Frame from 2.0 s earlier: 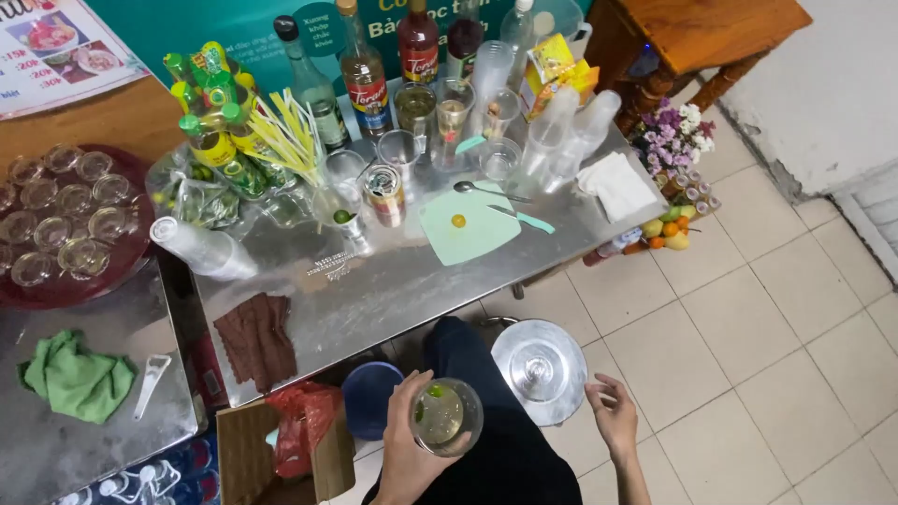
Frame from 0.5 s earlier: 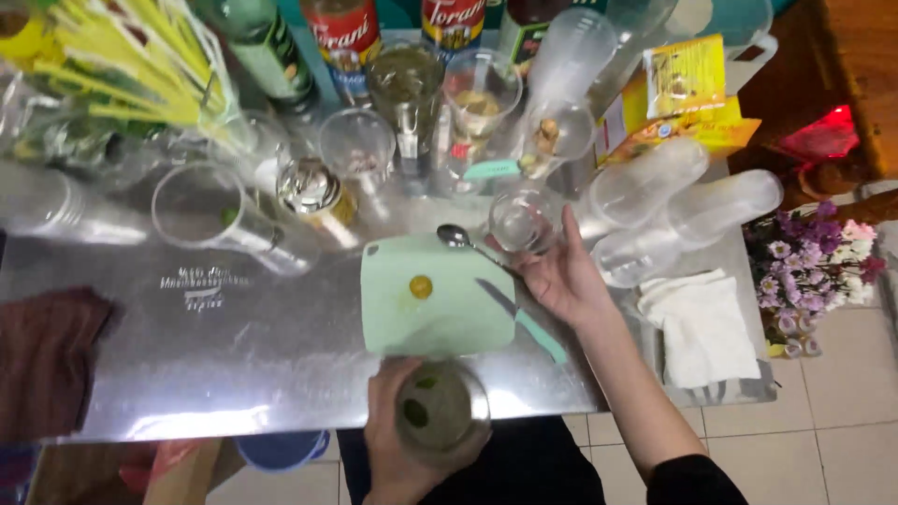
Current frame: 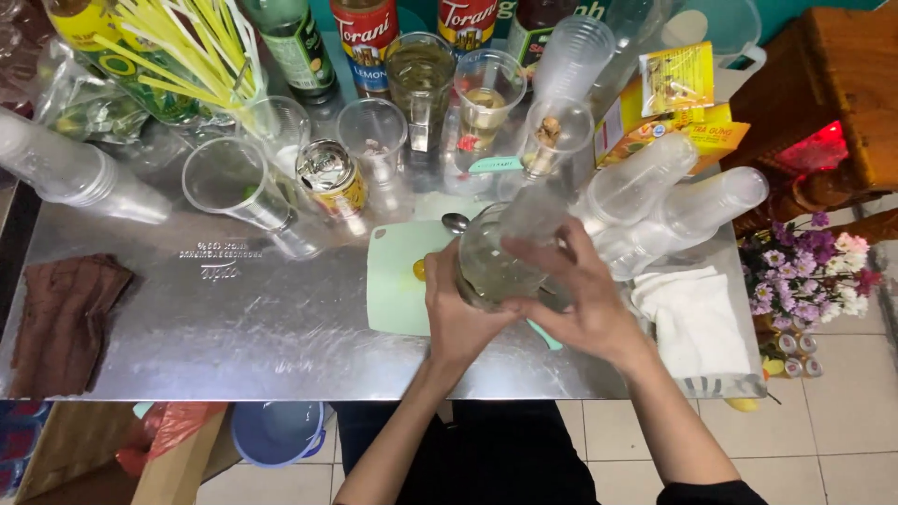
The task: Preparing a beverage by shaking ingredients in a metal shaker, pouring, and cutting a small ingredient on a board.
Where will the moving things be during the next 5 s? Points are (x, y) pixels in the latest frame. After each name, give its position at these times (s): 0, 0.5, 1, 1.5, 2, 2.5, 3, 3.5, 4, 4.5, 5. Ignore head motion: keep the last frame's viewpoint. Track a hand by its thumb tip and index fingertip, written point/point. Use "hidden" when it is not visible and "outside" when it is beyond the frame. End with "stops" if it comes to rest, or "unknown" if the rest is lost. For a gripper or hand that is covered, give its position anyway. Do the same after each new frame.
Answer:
clear shaker cup: (491, 267) (487, 269) (486, 261) (488, 259) (485, 257) (483, 262) (488, 285) (487, 281) (438, 289) (354, 348) (355, 414)
clear domed shaker lid: (516, 241) (498, 254) (499, 255) (497, 259) (496, 268) (498, 273) (497, 269) (490, 260) (326, 112) (58, 304) hidden
small clear shaker cap: (536, 210) (505, 236) (520, 218) (595, 202) (530, 218) (503, 235) (501, 235) (510, 251) (453, 310) (382, 383) (387, 488)
left hand: (527, 301)/(464, 239) (525, 324)/(436, 216) (528, 276)/(482, 211) (523, 276)/(482, 214) (529, 290)/(483, 212) (528, 288)/(479, 202) (425, 274)/(402, 251) (440, 257)/(482, 283) (433, 307)/(441, 272) (348, 298)/(390, 323) (366, 323)/(409, 357)
right hand: (500, 308)/(505, 247) (494, 316)/(550, 196) (507, 252)/(516, 190) (621, 210)/(591, 182) (522, 241)/(529, 187) (481, 265)/(504, 215) (502, 232)/(505, 191) (511, 275)/(498, 230) (441, 383)/(435, 346) (343, 372)/(377, 294) outside/(368, 372)

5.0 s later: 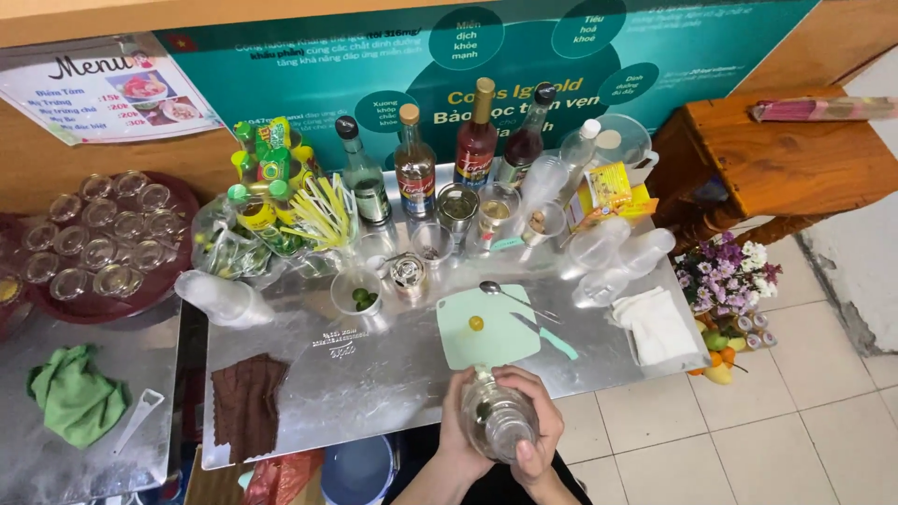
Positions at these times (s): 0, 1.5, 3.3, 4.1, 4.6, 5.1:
clear shaker cup: (491, 410) (517, 244) (505, 238) (522, 242) (524, 207) (520, 238)
clear domed shaker lid: (507, 426) (537, 283) (519, 276) (517, 340) (525, 273) (522, 333)
small clear shaker cap: (516, 439) (551, 311) (528, 306) (515, 393) (523, 308) (523, 383)
left hand: (473, 366)/(500, 380) (502, 195)/(526, 207) (497, 199)/(500, 196) (500, 198)/(527, 189) (516, 174)/(497, 146) (501, 192)/(521, 176)
right hand: (521, 441)/(498, 386) (536, 353)/(556, 237) (526, 351)/(533, 241) (545, 341)/(547, 297) (525, 351)/(558, 182) (534, 366)/(549, 203)

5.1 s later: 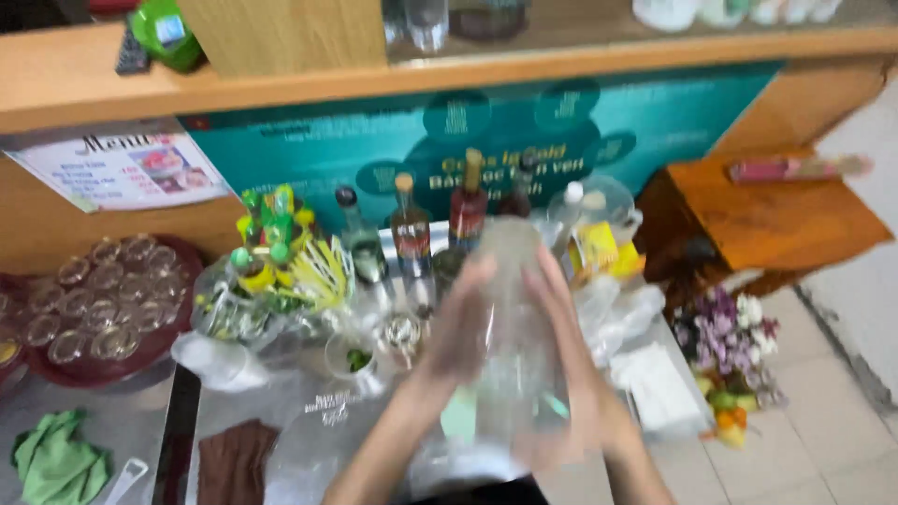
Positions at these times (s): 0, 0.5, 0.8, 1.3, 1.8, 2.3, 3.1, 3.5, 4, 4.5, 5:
clear shaker cup: (511, 302) (501, 301) (494, 303) (510, 336) (508, 282) (522, 313) (521, 312) (566, 280) (543, 305) (559, 298) (545, 308)
clear domed shaker lid: (516, 397) (521, 394) (491, 389) (512, 430) (509, 325) (521, 407) (555, 328) (605, 246) (597, 259) (616, 254) (625, 280)
small clear shaker cap: (519, 449) (528, 450) (486, 449) (517, 474) (509, 356) (517, 462) (575, 336) (625, 225) (625, 236) (644, 234) (658, 271)
left hand: (492, 256)/(511, 239) (490, 284)/(488, 248) (468, 270)/(491, 258) (479, 325)/(494, 259) (501, 255)/(505, 242) (512, 268)/(500, 245) (494, 279)/(512, 294) (438, 331)/(470, 332) (450, 336)/(464, 335) (453, 336)/(469, 341) (444, 331)/(464, 332)
right hand: (527, 435)/(535, 271) (534, 470)/(521, 311) (503, 462)/(499, 302) (520, 450)/(523, 380) (500, 403)/(522, 263) (533, 397)/(550, 291) (497, 367)/(608, 328) (556, 280)/(638, 217) (552, 281)/(633, 222) (562, 280)/(652, 225) (577, 274)/(673, 255)

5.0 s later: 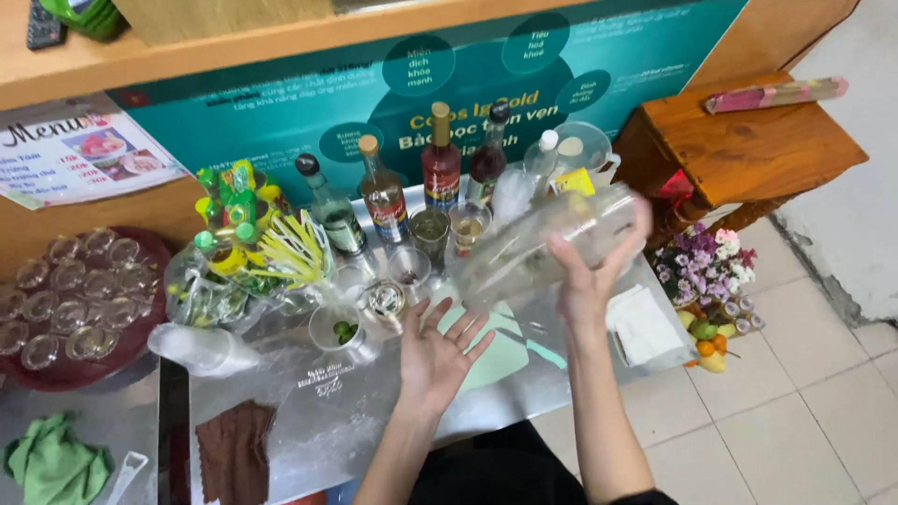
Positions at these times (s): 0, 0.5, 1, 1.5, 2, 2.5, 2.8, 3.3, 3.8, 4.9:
clear shaker cup: (522, 262) (567, 273) (547, 332) (564, 333) (580, 301) (527, 324) (481, 335) (436, 365) (411, 357) (414, 347)
clear domed shaker lid: (599, 227) (637, 259) (614, 284) (632, 304) (645, 291) (586, 291) (483, 322) (438, 356) (411, 348) (414, 341)
small clear shaker cap: (631, 215) (670, 255) (641, 263) (661, 291) (672, 288) (614, 275) (484, 311) (439, 349) (411, 341) (418, 300)
left hand: (423, 295)/(445, 295) (335, 306)/(326, 263) (364, 314)/(363, 269) (384, 316)/(388, 280) (397, 314)/(398, 278) (477, 343)/(453, 287) (507, 364)/(454, 304) (462, 380)/(422, 337) (436, 368)/(398, 326) (432, 376)/(406, 313)
right hand: (551, 225)/(646, 197) (646, 253)/(686, 257) (632, 280)/(653, 263) (648, 305)/(672, 291) (657, 301)/(658, 287) (558, 302)/(619, 268) (462, 363)/(495, 294) (427, 366)/(453, 346) (439, 356)/(403, 338) (444, 306)/(412, 293)

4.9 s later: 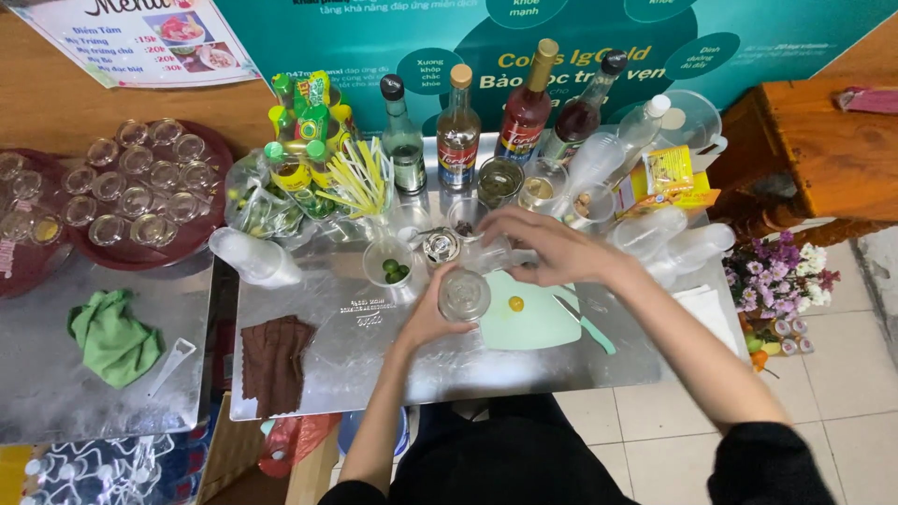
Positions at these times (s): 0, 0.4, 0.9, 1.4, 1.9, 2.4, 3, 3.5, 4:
clear shaker cup: (462, 299) (460, 303) (456, 308) (472, 321) (484, 318) (487, 305) (492, 295) (464, 310) (443, 325)
clear domed shaker lid: (463, 293) (462, 296) (456, 303) (475, 316) (497, 307) (515, 283) (518, 279) (512, 270) (500, 275)
small clear shaker cap: (485, 254) (503, 271) hidden hidden hidden hidden hidden hidden hidden
left hand: (476, 331)/(459, 263) (487, 326)/(441, 276) (484, 325)/(433, 282) (499, 343)/(466, 300) (494, 353)/(477, 290) (503, 335)/(479, 277) (508, 333)/(480, 270) (487, 336)/(454, 285) (461, 349)/(432, 297)
right hand: (511, 265)/(482, 246) (498, 290)/(496, 263) (493, 294)/(496, 271) (448, 334)/(471, 290) (485, 340)/(495, 270) (547, 361)/(535, 244) (525, 365)/(535, 243) (497, 292)/(538, 251) (478, 293)/(517, 251)

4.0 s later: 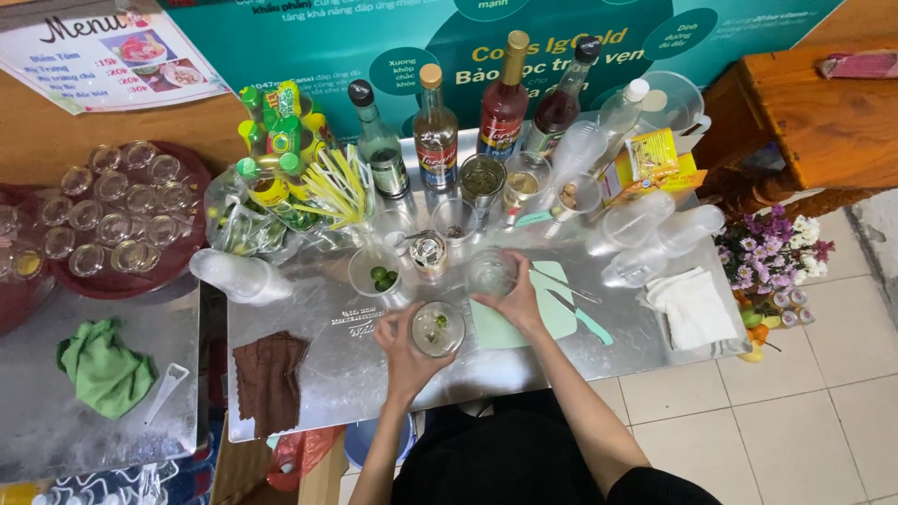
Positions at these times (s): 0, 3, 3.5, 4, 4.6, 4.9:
clear shaker cup: (436, 330) hidden (435, 302) stops

